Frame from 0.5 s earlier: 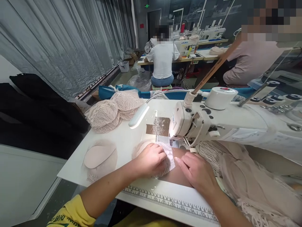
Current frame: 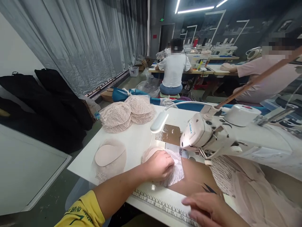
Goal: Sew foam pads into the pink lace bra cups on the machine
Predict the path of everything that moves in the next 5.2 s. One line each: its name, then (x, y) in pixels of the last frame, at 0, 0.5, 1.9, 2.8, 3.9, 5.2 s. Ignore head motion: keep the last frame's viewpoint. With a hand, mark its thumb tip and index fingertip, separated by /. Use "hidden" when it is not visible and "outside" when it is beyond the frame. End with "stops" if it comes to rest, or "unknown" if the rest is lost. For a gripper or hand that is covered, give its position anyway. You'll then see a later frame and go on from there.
pink lace bra cup with foam pad: (164, 165) (164, 166) (162, 165) (163, 159) (164, 144) (164, 161)
left hand: (172, 168)/(170, 169) (172, 166)/(169, 168) (175, 177)/(182, 172) (171, 167)/(180, 160) (171, 155)/(180, 152) (176, 165)/(181, 159)
right hand: (190, 202)/(191, 208) (191, 191)/(177, 180) (199, 188)/(182, 176) (196, 179)/(182, 170) (192, 165)/(181, 157) (191, 167)/(181, 159)

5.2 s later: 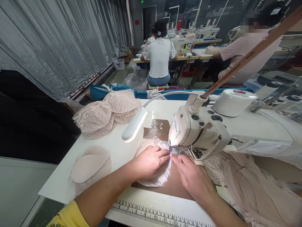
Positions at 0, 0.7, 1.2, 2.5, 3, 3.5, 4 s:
pink lace bra cup with foam pad: (154, 162) (156, 156) (155, 150) stops
left hand: (166, 165)/(171, 157) (165, 162)/(171, 155) (166, 158)/(171, 153) (168, 163)/(171, 157) (168, 163)/(169, 159) (170, 166)/(171, 159) (167, 163)/(167, 159)

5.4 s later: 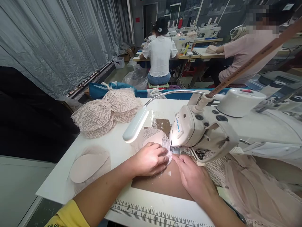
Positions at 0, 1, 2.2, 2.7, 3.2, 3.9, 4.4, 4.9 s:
pink lace bra cup with foam pad: (155, 146) (155, 141) (147, 136) (143, 132) stops
pink lace bra cup with foam pad: (90, 168) (90, 168) (90, 168) (125, 196) (164, 183) (164, 182) (158, 174) (155, 168)
left hand: (167, 166)/(169, 159) (166, 161)/(170, 154) (139, 150)/(136, 134) (121, 178)/(119, 175) (153, 152)/(157, 153) (168, 170)/(172, 158) (164, 164)/(171, 155) (168, 169)/(170, 163)

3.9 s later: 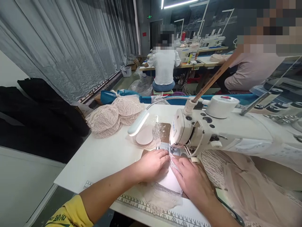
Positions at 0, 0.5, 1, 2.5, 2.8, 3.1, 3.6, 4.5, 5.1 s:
pink lace bra cup with foam pad: (164, 181) (159, 173) (156, 167) (153, 161) (154, 161) (154, 158) (156, 155) (157, 153) (157, 152)
left hand: (168, 169)/(172, 158) (164, 163)/(171, 155) (167, 168)/(170, 163) (165, 162)/(173, 159) (165, 160)/(173, 157) (165, 160)/(173, 157) (165, 157)/(171, 151) (165, 162)/(162, 160) (163, 159)/(163, 160)
right hand: (175, 166)/(173, 158) (178, 164)/(174, 156) (183, 165)/(174, 160) (182, 165)/(172, 157) (181, 164)/(172, 156) (181, 163)/(172, 156) (179, 162)/(171, 156) (181, 164)/(172, 157) (182, 167)/(169, 157)

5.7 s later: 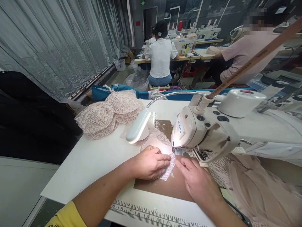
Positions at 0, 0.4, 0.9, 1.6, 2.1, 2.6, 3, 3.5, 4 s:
pink lace bra cup with foam pad: (158, 153) (158, 149) (159, 150) (159, 149) (159, 149) (158, 148) (159, 147) (158, 146) (158, 145)
left hand: (167, 171)/(172, 163) (164, 166)/(171, 159) (162, 168)/(170, 166) (161, 169)/(170, 170) (160, 169)/(171, 172) (167, 163)/(174, 157) (165, 164)/(174, 156) (165, 163)/(174, 156) (166, 162)/(174, 157)
right hand: (190, 171)/(175, 161) (188, 166)/(174, 156) (187, 177)/(171, 171) (185, 177)/(171, 173) (185, 177)/(172, 173) (184, 178)/(172, 176) (185, 178)/(172, 176) (187, 174)/(172, 169) (187, 168)/(174, 160)

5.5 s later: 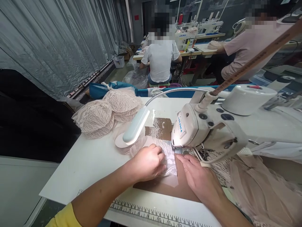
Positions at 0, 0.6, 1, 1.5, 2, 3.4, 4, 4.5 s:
pink lace bra cup with foam pad: (154, 156) (155, 158) (155, 156) (154, 149) (153, 144) (160, 179) (156, 211) (158, 208)
dark-handled scissors: (230, 203) (230, 203) (230, 203) (230, 203) (230, 203) (216, 190) (184, 183) (169, 180)
left hand: (167, 166)/(163, 160) (170, 167)/(175, 157) (170, 165)/(174, 157) (167, 161)/(173, 155) (165, 158)/(172, 151) (160, 163)/(159, 147) (163, 188)/(170, 180) (168, 185)/(166, 184)
right hand: (188, 164)/(177, 154) (186, 167)/(174, 160) (186, 173)/(175, 168) (186, 169)/(174, 161) (184, 165)/(174, 157) (228, 197)/(212, 185) (184, 183)/(173, 170) (171, 180)/(165, 173)

